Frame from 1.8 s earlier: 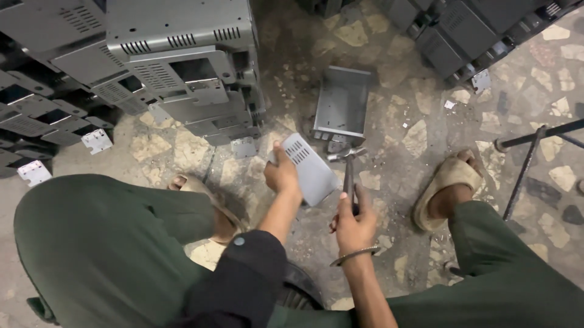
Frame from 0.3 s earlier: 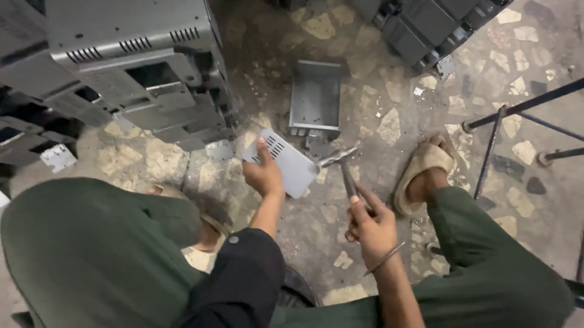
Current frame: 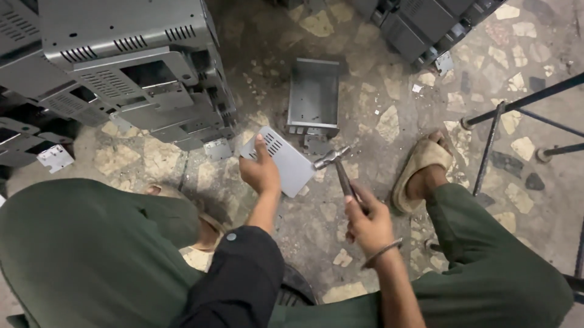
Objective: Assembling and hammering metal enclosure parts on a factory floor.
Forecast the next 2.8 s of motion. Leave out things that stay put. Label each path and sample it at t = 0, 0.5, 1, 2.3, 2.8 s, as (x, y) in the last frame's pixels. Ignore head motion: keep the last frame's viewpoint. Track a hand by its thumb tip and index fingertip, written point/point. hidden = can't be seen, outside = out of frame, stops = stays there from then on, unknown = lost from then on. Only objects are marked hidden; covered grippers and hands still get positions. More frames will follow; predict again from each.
hammer: (342, 175) (330, 198) (337, 185) (359, 107) (352, 127)
left hand: (259, 138)/(257, 145) (260, 138)/(257, 146) (255, 138)/(258, 142) (285, 130)/(278, 141) (283, 129)/(276, 142)
right hand: (355, 195)/(359, 179) (327, 220)/(335, 206) (333, 211)/(341, 193) (350, 131)/(353, 117) (342, 148)/(348, 135)

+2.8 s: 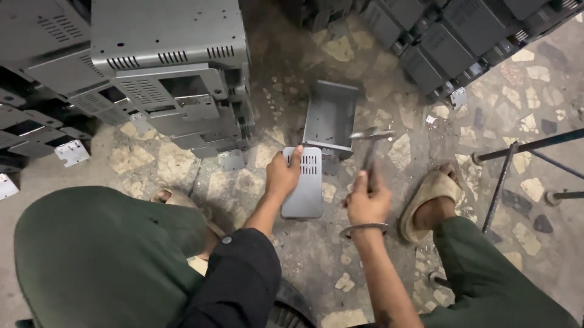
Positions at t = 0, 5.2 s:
hammer: (370, 155) (375, 205)
gray vented metal enclosure part: (303, 182) (159, 10)
left hand: (300, 149)/(291, 160) (75, 286)/(87, 261)
right hand: (360, 174)/(365, 162) (411, 244)/(387, 208)

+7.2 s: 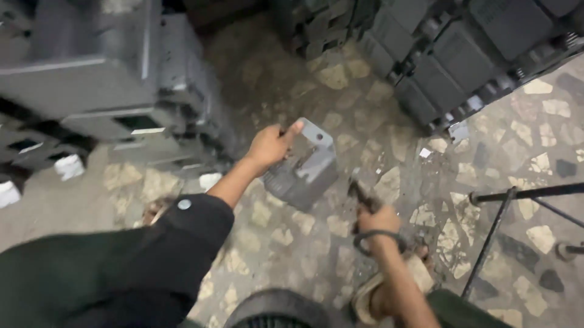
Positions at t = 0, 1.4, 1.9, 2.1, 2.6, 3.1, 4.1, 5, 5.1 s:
hammer: (363, 197) (347, 132) (332, 153) (331, 156) (358, 197) (364, 208) (368, 206) (344, 198) (356, 196)
gray vented metal enclosure part: (302, 166) (301, 189) (301, 188) (301, 187) (297, 178) (296, 177) (291, 166) (295, 175) (293, 175)
left hand: (301, 128)/(286, 146) (294, 170)/(287, 176) (294, 170)/(285, 177) (293, 169)/(285, 175) (281, 166)/(276, 175) (278, 167)/(275, 175) (316, 198)/(311, 192) (296, 167)/(297, 169) (292, 167)/(294, 168)
right hand: (360, 208)/(367, 203) (349, 146)/(354, 140) (341, 160)/(345, 151) (339, 166)/(350, 166) (356, 221)/(362, 208) (352, 232)/(364, 218) (370, 217)/(370, 209) (344, 216)/(347, 205) (354, 217)/(360, 205)

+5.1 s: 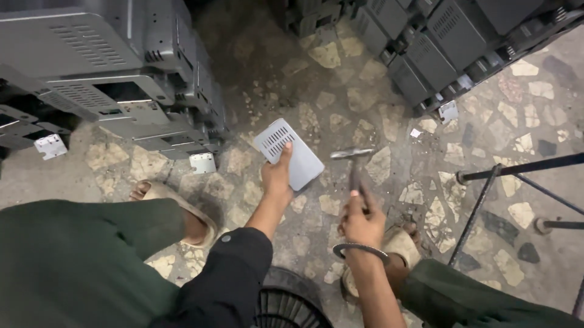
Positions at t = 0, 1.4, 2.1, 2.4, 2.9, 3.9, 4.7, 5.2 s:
hammer: (354, 173) (352, 178) (376, 100) (348, 126) (353, 119) (342, 137) (348, 133) (374, 116)
left hand: (289, 146)/(290, 148) (280, 144)/(281, 148) (298, 153)/(283, 145) (299, 154)/(285, 146) (300, 153)/(285, 146) (299, 151)/(292, 147) (304, 150)/(293, 143) (311, 149)/(286, 124)
right hand: (353, 194)/(358, 183) (343, 195)/(351, 183) (371, 118)/(374, 111) (349, 140)/(347, 135) (348, 139)/(353, 130) (342, 152)/(347, 144) (348, 148)/(350, 140) (381, 128)/(379, 128)

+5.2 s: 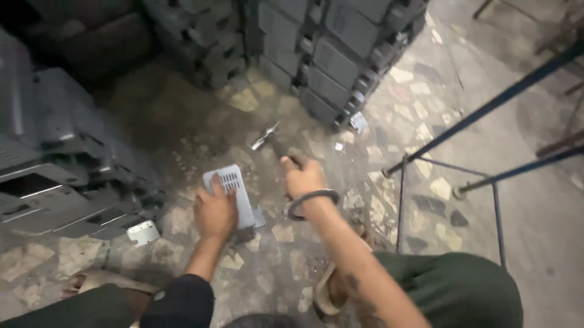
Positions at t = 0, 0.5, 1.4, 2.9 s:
hammer: (276, 149) (295, 125) outside (275, 136)
gray vented metal enclosure part: (231, 198) (201, 170) outside outside
left hand: (240, 191)/(210, 175) (224, 183)/(166, 138) outside (29, 126)/outside
right hand: (284, 157)/(286, 156) (289, 151)/(293, 156) outside (278, 168)/(278, 163)

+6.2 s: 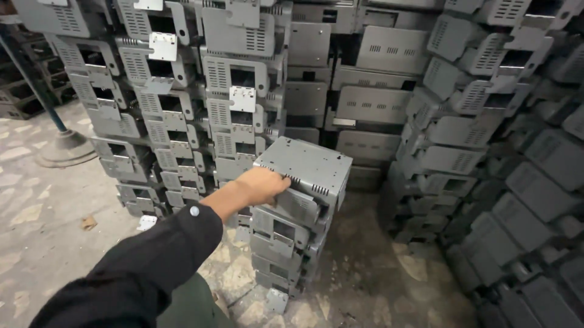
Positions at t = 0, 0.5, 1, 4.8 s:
gray vented metal enclosure part: (294, 206) (279, 186) (267, 178) hidden
left hand: (272, 208)/(281, 186) (260, 170)/(266, 164) (283, 175)/(263, 176) unknown

